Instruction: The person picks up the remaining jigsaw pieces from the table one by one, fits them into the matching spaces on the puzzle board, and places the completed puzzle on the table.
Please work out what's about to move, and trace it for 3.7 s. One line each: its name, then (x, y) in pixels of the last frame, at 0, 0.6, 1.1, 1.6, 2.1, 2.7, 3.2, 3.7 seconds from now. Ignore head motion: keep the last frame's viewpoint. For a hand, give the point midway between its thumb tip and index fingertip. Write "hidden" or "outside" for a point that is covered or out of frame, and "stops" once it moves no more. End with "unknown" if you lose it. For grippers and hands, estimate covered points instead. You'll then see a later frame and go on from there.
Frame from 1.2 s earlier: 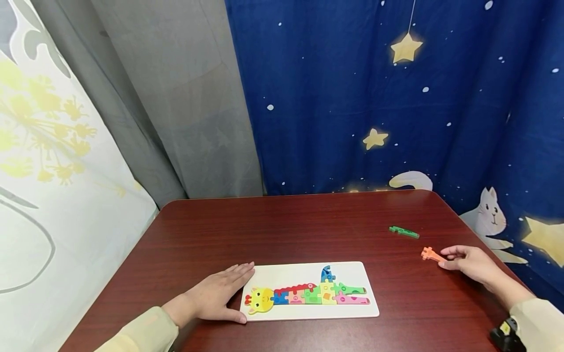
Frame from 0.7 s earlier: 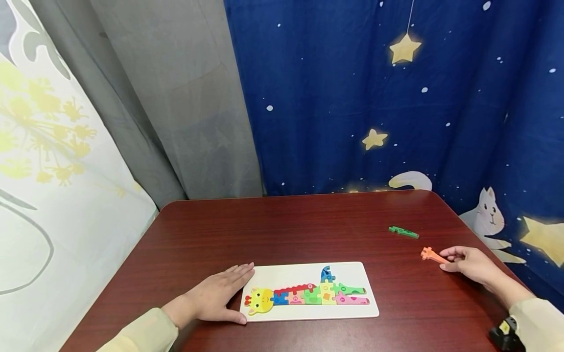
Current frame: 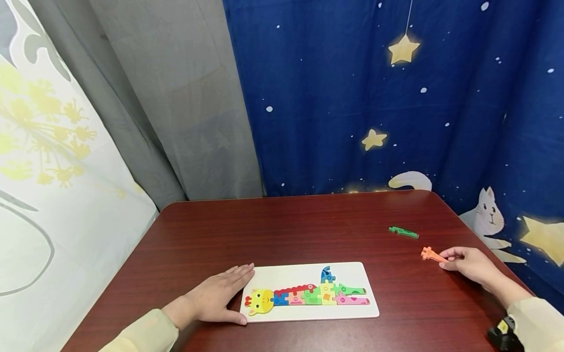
orange jigsaw piece: (433, 255) (433, 255) (433, 253) (432, 247) (428, 244) (421, 240) (412, 239) (403, 240)
right hand: (436, 262) (437, 262) (438, 260) (436, 254) (431, 250) (423, 247) (415, 246) (404, 246)

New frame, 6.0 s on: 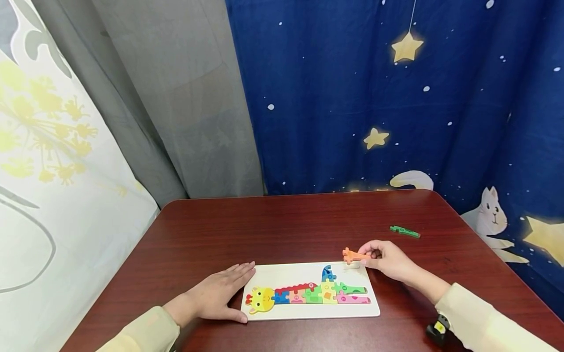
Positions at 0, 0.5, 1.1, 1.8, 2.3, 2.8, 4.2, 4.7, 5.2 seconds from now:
orange jigsaw piece: (354, 256) (349, 261) (346, 267) (346, 272) stops
right hand: (355, 260) (349, 264) (346, 271) (346, 275) (346, 277) (346, 277) (346, 280) (346, 279) (349, 271)

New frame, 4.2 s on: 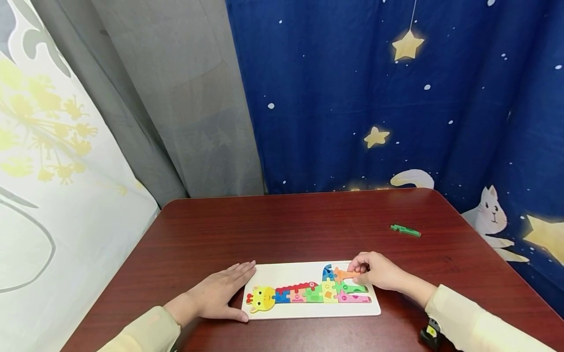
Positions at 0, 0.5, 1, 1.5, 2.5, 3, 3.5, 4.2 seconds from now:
right hand: (347, 279) (347, 278) (350, 270) (356, 256) (385, 229) (397, 225) (406, 226) (410, 231)

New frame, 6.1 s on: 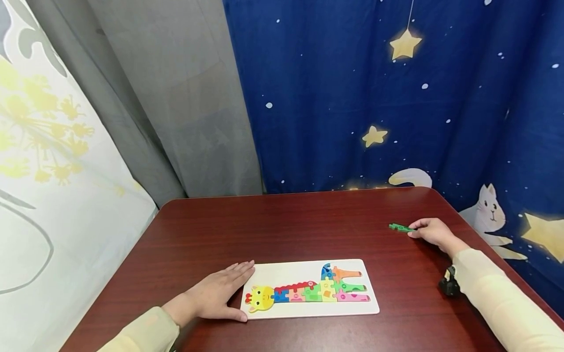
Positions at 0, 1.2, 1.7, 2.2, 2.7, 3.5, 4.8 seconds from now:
dark green jigsaw piece: (403, 229) (403, 225) (406, 224) (402, 224) (400, 223) (391, 221) (366, 227)
right hand: (405, 234) (406, 230) (407, 229) (405, 228) (402, 226) (392, 224) (368, 230)

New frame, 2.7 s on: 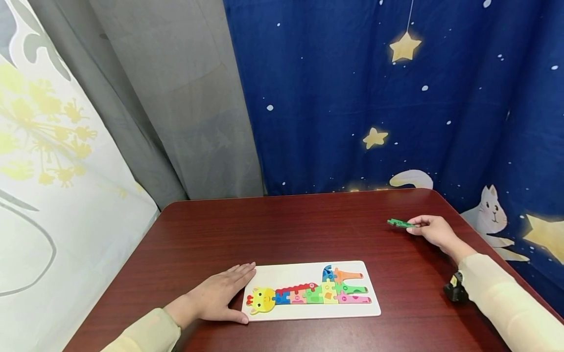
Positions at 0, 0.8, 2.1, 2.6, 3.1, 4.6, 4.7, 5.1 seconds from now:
dark green jigsaw piece: (401, 224) (392, 222) (367, 229) (360, 234) (354, 240) (345, 261) stops
right hand: (404, 228) (393, 225) (369, 231) (362, 235) (355, 241) (347, 263) stops

